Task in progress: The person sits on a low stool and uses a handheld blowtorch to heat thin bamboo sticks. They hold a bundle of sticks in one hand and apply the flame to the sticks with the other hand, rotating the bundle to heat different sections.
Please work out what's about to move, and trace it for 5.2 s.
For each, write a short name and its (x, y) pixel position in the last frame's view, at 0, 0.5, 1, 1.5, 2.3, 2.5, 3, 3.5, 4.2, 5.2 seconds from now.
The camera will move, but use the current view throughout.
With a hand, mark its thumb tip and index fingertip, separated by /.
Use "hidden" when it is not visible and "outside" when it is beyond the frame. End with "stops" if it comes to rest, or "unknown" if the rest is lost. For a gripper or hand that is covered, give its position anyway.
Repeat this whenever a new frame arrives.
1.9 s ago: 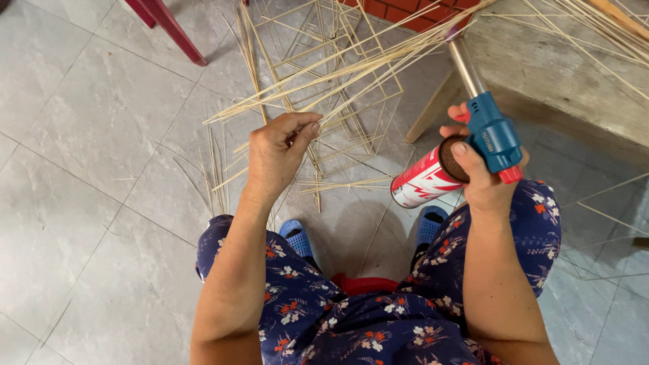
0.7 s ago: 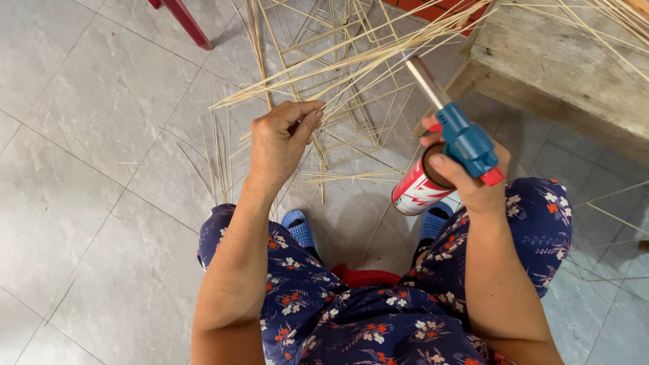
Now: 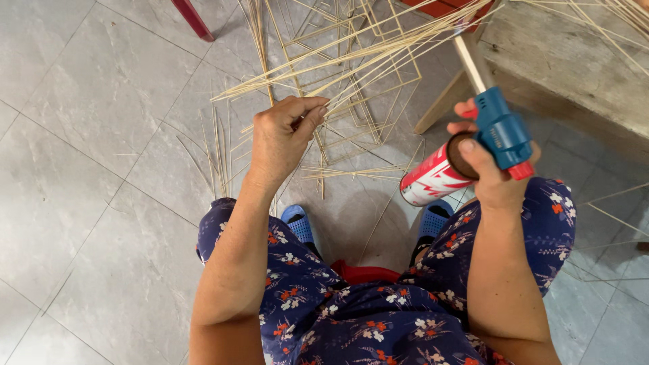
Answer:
blue blowtorch with red and white gas canister: (484, 138) (487, 139) (481, 137) (489, 132) (490, 131) (490, 131) (491, 130) (479, 133) (462, 133) (425, 116)
thin bamboo stick: (396, 59) (330, 57) hidden hidden hidden hidden hidden hidden hidden hidden
thin bamboo stick: hidden hidden hidden hidden hidden hidden hidden hidden (372, 15) (346, 8)
left hand: (323, 110)/(324, 100) (236, 81)/(237, 73) (204, 210)/(210, 210) (188, 200)/(176, 195) outside outside (201, 279)/(184, 268) (253, 7)/(238, 14) (309, 44)/(302, 42) (302, 50)/(301, 40)
right hand: (466, 142)/(477, 106) (469, 144)/(480, 104) (466, 143)/(476, 107) (471, 139)/(483, 105) (474, 138)/(486, 99) (475, 137)/(487, 100) (474, 138)/(489, 96) (462, 142)/(470, 105) (443, 140)/(451, 102) (409, 128)/(404, 91)

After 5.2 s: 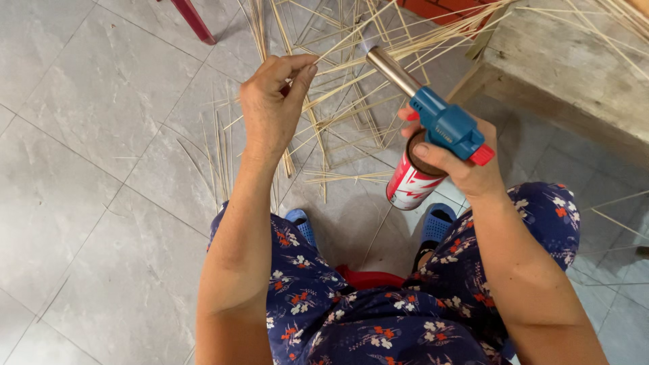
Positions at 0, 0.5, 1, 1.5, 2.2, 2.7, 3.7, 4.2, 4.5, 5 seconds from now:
blue blowtorch with red and white gas canister: (437, 136) (472, 124) (494, 118) (505, 117) (505, 118) (443, 140) (525, 109) (517, 109) (427, 153) (472, 127)
thin bamboo stick: (360, 27) (381, 26) (396, 28) (397, 30) (396, 28) (371, 30) (407, 33) (397, 34) (389, 33) (379, 26)
left hand: (314, 67)/(313, 58) (315, 74)/(316, 66) (317, 82)/(316, 73) (315, 84)/(314, 74) (312, 88)/(312, 71) (312, 84)/(311, 67) (316, 95)/(318, 80) (310, 95)/(313, 80) (314, 91)/(315, 76) (316, 88)/(316, 74)
right hand: (420, 147)/(416, 111) (451, 130)/(457, 91) (472, 123)/(479, 84) (483, 117)/(493, 80) (484, 119)/(494, 83) (425, 149)/(425, 114) (506, 110)/(520, 71) (500, 110)/(512, 72) (413, 164)/(409, 130) (452, 132)/(456, 96)

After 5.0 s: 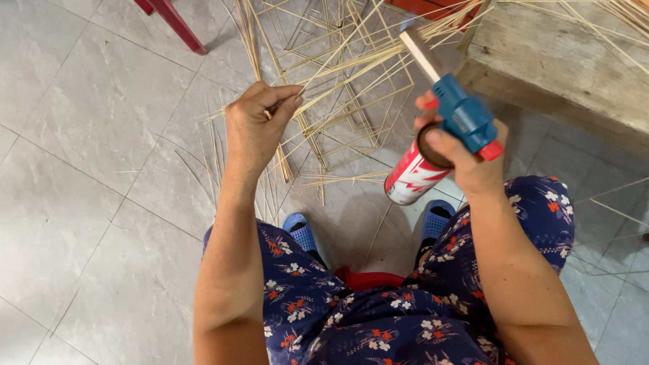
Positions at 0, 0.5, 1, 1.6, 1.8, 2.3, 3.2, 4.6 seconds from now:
blue blowtorch with red and white gas canister: (452, 128) (445, 129) (432, 137) (483, 109) (481, 112) (434, 131) (445, 115) (442, 132)
thin bamboo stick: (355, 35) (344, 45) (334, 52) (350, 50) (254, 43) (261, 112) (267, 87) (312, 97)
left hand: (299, 99)/(297, 85) (308, 97)/(305, 85) (313, 102)/(313, 92) (304, 105)/(306, 98) (272, 84)/(273, 73) (368, 122)/(364, 113) (245, 107)/(176, 111) (301, 111)/(300, 101)
right hand: (433, 134)/(434, 99) (427, 136)/(427, 100) (414, 144)/(412, 110) (470, 113)/(480, 74) (468, 118)/(470, 80) (423, 141)/(413, 102) (423, 115)/(433, 89) (421, 141)/(427, 102)

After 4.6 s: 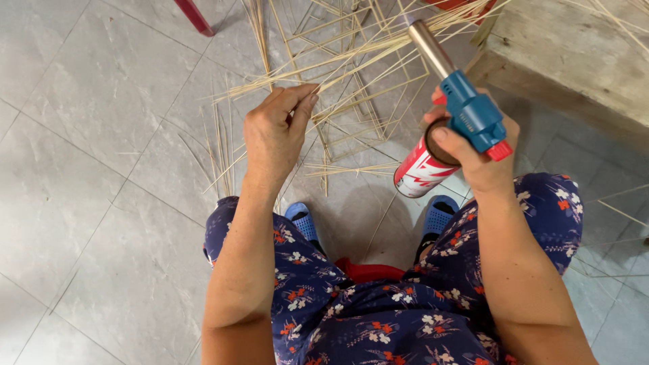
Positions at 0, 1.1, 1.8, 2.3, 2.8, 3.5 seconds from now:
blue blowtorch with red and white gas canister: (460, 125) (455, 130) (477, 112) (464, 125) (455, 126) (489, 116)
thin bamboo stick: (327, 81) (325, 82) (306, 86) hidden hidden hidden
left hand: (314, 96)/(314, 85) (313, 98)/(313, 84) (297, 90)/(297, 78) (129, 188)/(122, 177) (240, 205)/(229, 203) (313, 31)/(298, 32)
right hand: (437, 133)/(447, 93) (434, 138)/(439, 100) (457, 121)/(464, 86) (465, 119)/(467, 80) (456, 123)/(455, 84) (468, 126)/(481, 80)

